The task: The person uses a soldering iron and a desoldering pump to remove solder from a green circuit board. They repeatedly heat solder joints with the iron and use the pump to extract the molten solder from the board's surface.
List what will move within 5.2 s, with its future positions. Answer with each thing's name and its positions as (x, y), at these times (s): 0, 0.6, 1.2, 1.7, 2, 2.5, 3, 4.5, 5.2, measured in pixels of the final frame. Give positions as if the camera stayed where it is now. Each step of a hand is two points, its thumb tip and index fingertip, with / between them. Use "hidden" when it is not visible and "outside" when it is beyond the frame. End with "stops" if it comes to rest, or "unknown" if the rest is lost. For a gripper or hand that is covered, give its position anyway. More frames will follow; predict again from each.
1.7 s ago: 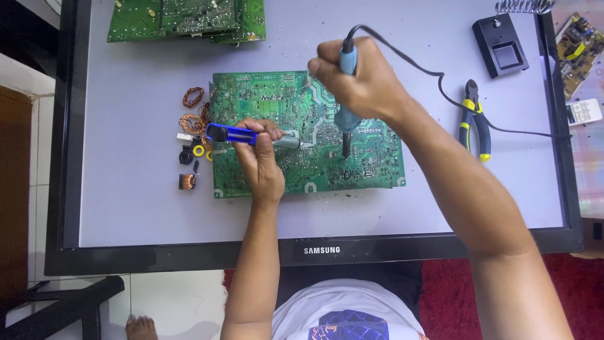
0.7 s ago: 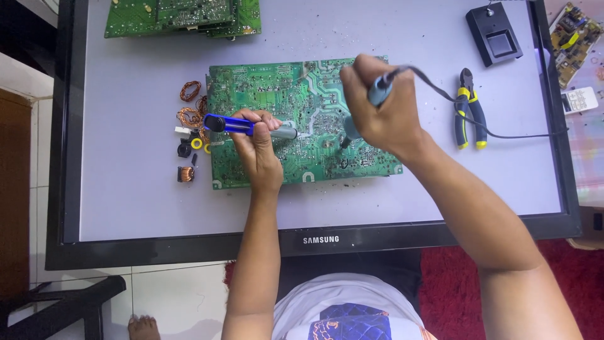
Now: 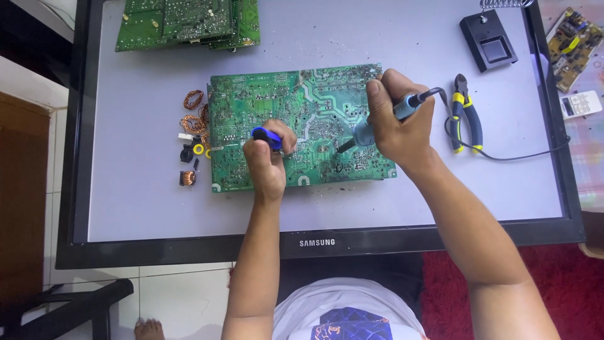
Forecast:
light blue soldering iron: (377, 124) (376, 130) (429, 123) (439, 125) (431, 128) (420, 124) (416, 133) stops
blue and silver desoldering pump: (271, 141) (266, 135) (308, 126) (322, 131) (286, 123) (270, 130) (275, 130) (237, 121) (238, 120)
left hand: (256, 138)/(288, 150) (262, 135)/(280, 133) (321, 125)/(318, 114) (339, 133)/(340, 130) (300, 121)/(301, 115) (249, 134)/(281, 129) (272, 127)/(291, 142) (226, 115)/(226, 109) (230, 114)/(228, 107)
right hand: (370, 81)/(372, 112) (359, 92)/(372, 125) (469, 74)/(459, 96) (482, 76)/(467, 97) (483, 85)/(457, 103) (472, 86)/(438, 108) (456, 98)/(430, 124) (468, 95)/(435, 125) (467, 99)/(437, 127)

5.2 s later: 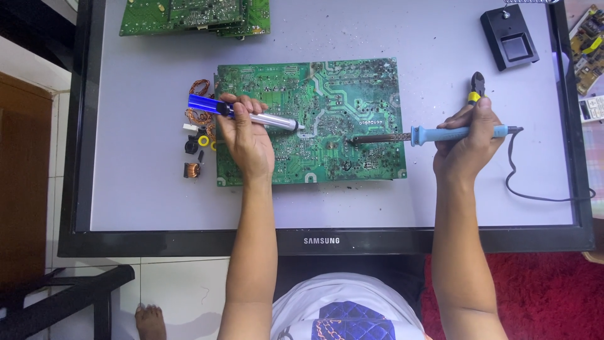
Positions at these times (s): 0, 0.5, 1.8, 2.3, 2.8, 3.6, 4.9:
light blue soldering iron: (432, 135) (432, 136) (431, 143) (425, 156) (426, 155) (431, 126) (432, 121)
right hand: (487, 101)/(452, 129) (486, 103)/(455, 129) (479, 116)/(453, 139) (451, 143)/(442, 153) (438, 157)/(445, 162) (456, 102)/(464, 111) (459, 98)/(476, 100)

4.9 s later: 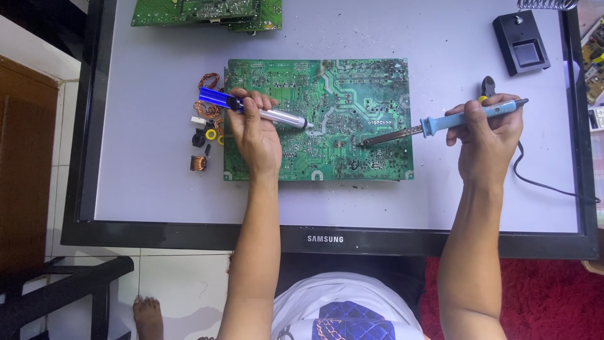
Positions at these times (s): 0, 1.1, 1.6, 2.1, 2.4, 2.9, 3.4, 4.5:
light blue soldering iron: (442, 123) (443, 124) (439, 127) (425, 131) (421, 125) (433, 96) (410, 88) (355, 91)
right hand: (471, 100)/(488, 103) (465, 110)/(488, 106) (448, 120)/(490, 104) (419, 133)/(456, 116) (415, 121)/(452, 111) (442, 70)/(476, 67) (409, 61)/(438, 52) (343, 79)/(368, 55)

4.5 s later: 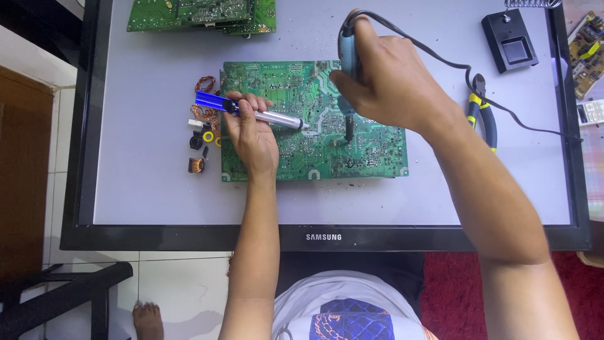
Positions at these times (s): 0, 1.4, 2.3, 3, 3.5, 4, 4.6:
light blue soldering iron: (347, 90) (396, 94) (414, 104) (447, 113) (447, 115) (436, 122) (426, 122)
blue and silver desoldering pump: (251, 112) (254, 115) (281, 112) (320, 116) (350, 121) (290, 114) (301, 107)
left hand: (243, 104)/(241, 98) (245, 107)/(244, 99) (286, 107)/(291, 97) (332, 112)/(330, 99) (365, 126)/(367, 127) (278, 124)/(303, 122) (307, 110)/(324, 111)
right hand: (336, 78)/(359, 55) (387, 82)/(414, 67) (412, 91)/(442, 75) (466, 91)/(486, 96) (471, 97)/(491, 100) (456, 106)/(477, 109) (430, 120)/(458, 105)

